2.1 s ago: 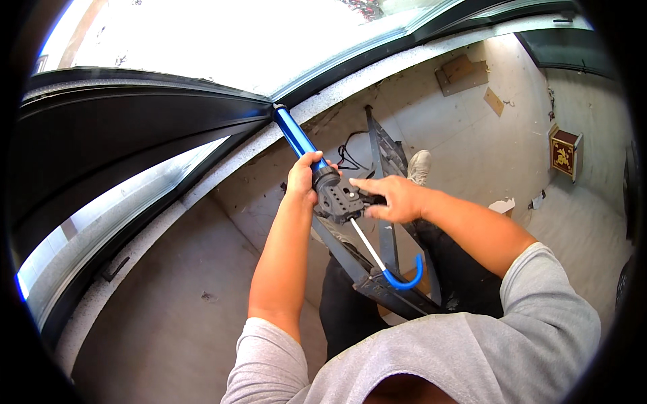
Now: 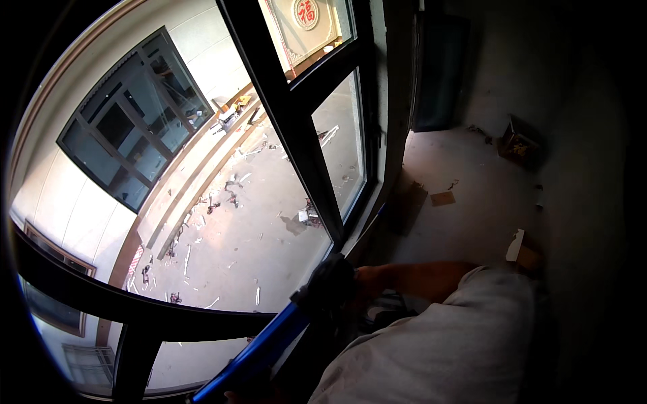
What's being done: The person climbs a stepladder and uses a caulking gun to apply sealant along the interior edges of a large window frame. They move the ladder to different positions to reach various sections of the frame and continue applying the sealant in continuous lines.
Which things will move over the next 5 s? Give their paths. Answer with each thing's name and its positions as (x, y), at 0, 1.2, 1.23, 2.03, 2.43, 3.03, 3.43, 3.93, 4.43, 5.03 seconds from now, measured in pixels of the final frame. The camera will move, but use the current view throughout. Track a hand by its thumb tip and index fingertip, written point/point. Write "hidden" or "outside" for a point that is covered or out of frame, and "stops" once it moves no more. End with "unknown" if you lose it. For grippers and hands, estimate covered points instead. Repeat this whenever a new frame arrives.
blue caulking gun: (288, 318) (271, 253) (270, 255) (329, 294) (328, 302) (310, 320) (316, 326) (319, 320) (318, 310) (328, 305)
left hand: (227, 390)/(236, 366) (194, 298)/(196, 264) (201, 296)/(201, 262) (395, 347)/(386, 371) (412, 355)/(403, 369) (405, 353)/(398, 371) (401, 354)/(393, 374) (405, 355)/(395, 375) (404, 358)/(398, 380) (388, 375)/(379, 395)
right hand: (348, 309)/(331, 303) (384, 232)/(364, 234) (386, 227)/(368, 233) (358, 282)/(358, 278) (348, 289)/(348, 286) (329, 307)/(327, 305) (335, 312)/(334, 310) (334, 306)/(333, 305) (332, 296)/(330, 295) (346, 292)/(344, 291)

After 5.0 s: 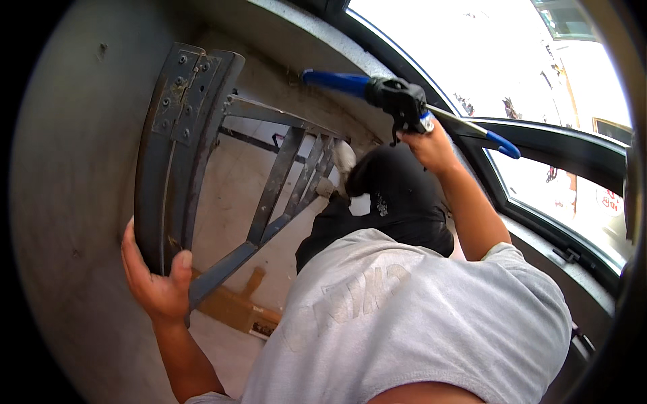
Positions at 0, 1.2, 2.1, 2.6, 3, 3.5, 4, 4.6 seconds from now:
blue caulking gun: (376, 92) (423, 274) (440, 267) (452, 256) (471, 242) (501, 258) (505, 220) (520, 223)
gray metal stepladder: (227, 167) (235, 145) (326, 213) (383, 272) (409, 293) (395, 288) stops
left hand: (187, 255)/(133, 222) (268, 174)/(260, 165) (356, 242)/(349, 233) (360, 368)/(343, 389) (379, 378)/(353, 382) (378, 358)/(356, 361) (380, 361)/(354, 364) (364, 350)/(326, 345)
right hand: (400, 136)/(401, 133) (417, 282)/(417, 282) (435, 282)/(436, 280) (450, 272)/(450, 268) (470, 263)/(469, 263) (495, 284)/(495, 283) (501, 253)/(502, 251) (523, 261)/(520, 252)

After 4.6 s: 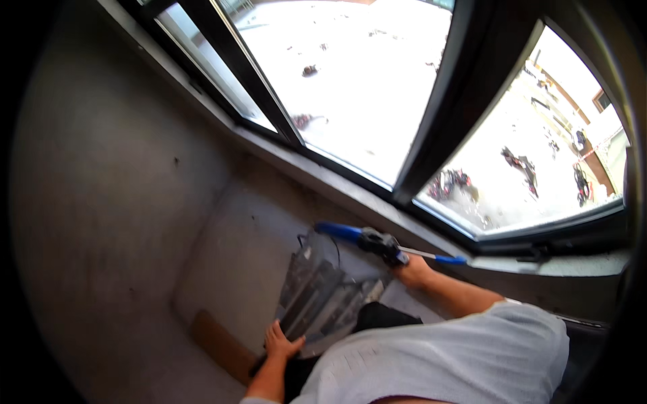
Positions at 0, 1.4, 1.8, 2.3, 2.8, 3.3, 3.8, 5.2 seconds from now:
blue caulking gun: (366, 238) (322, 287) (279, 273) (278, 251) (360, 220) (575, 271) hidden (219, 336)
left hand: (302, 338)/(276, 320) (224, 206)/(270, 185) (206, 202)/(246, 185) (199, 199)/(227, 183) (195, 144)/(238, 125) unknown
right hand: (389, 267)/(390, 263) (382, 338)/(387, 318) (340, 344)/(346, 321) (326, 316)/(332, 292) (407, 301)/(418, 279) (503, 352)/(526, 323) (547, 378)/(556, 348) unknown

